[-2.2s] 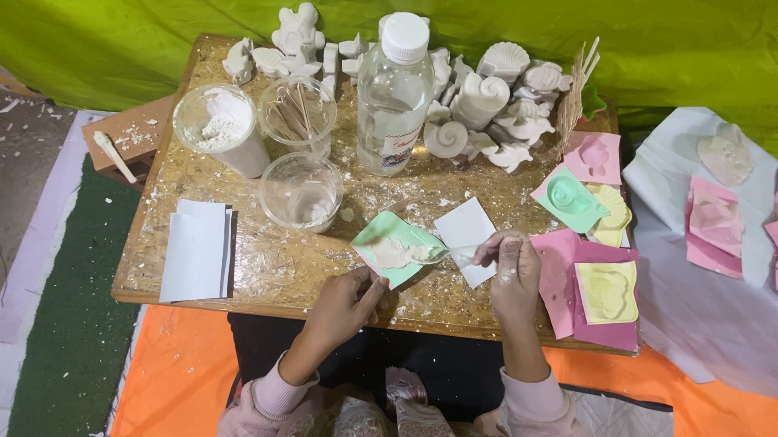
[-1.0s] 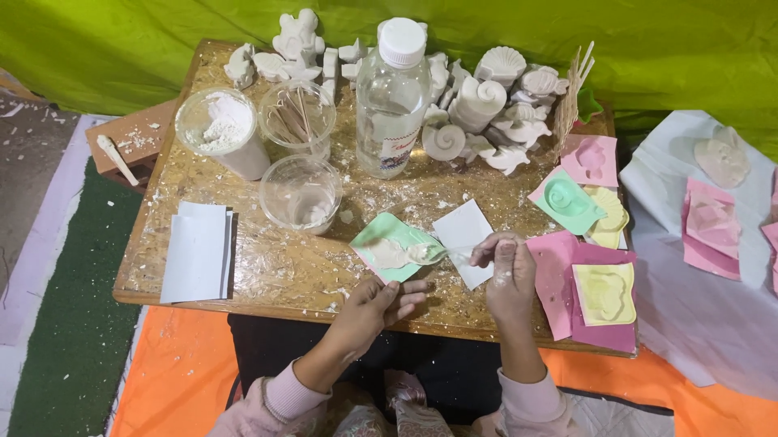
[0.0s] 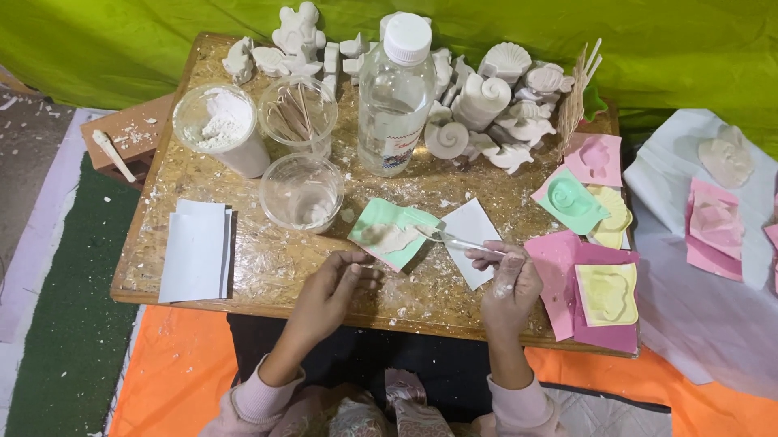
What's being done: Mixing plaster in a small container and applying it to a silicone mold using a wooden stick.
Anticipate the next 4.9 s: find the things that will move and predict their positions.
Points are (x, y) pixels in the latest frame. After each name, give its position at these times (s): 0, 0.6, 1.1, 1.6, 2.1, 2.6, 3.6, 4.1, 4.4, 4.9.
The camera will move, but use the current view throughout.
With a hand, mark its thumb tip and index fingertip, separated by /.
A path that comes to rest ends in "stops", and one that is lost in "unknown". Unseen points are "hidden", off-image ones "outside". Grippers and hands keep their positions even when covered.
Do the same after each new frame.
clear plastic spoon: (463, 244) (450, 256) (451, 252) (454, 244) (433, 226) (419, 229) (403, 222) (414, 215) (432, 212) (431, 213)
left hand: (358, 267)/(365, 258) (350, 254)/(353, 235) (349, 253)/(352, 232) (350, 251)/(352, 228) (351, 244)/(353, 230) (357, 240)/(356, 228) stops
right hand: (517, 253)/(485, 247) (502, 277)/(469, 264) (499, 275)/(471, 268) (505, 261)/(476, 258) (495, 214)/(466, 221) (472, 186)/(451, 200) (435, 167)/(418, 188) (453, 160)/(436, 181) (468, 159)/(451, 182) (468, 159)/(451, 179)

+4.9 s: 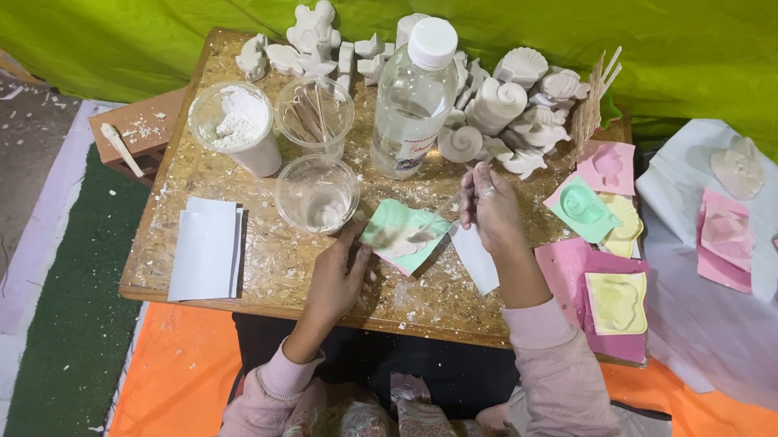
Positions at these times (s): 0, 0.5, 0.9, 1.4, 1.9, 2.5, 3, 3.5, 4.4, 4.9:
clear plastic spoon: (442, 217) (443, 216) (448, 257) (420, 281) (441, 277) (463, 254) (472, 251) stops
right hand: (482, 164)/(464, 184) (486, 162)/(465, 186) (470, 263)/(453, 264) (438, 332)/(433, 307) (458, 313)/(450, 290) (500, 274)/(476, 269) (527, 262)/(499, 259) (540, 254)/(512, 253) (522, 264)/(501, 256) (516, 275)/(496, 268)

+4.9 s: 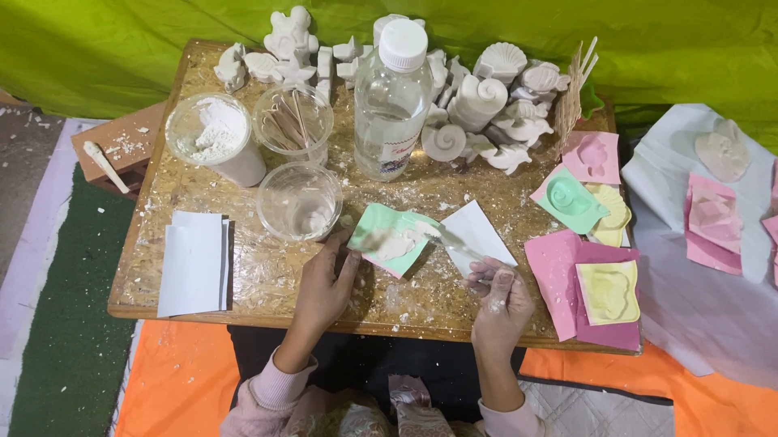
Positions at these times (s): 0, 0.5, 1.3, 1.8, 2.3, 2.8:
clear plastic spoon: (462, 250) (450, 247) (437, 237) (453, 251) (432, 277) (434, 281)
right hand: (506, 269)/(485, 263) (500, 261)/(476, 253) (486, 236)/(462, 235) (502, 271)/(480, 263) (461, 306)/(458, 292) (448, 317)/(444, 294)

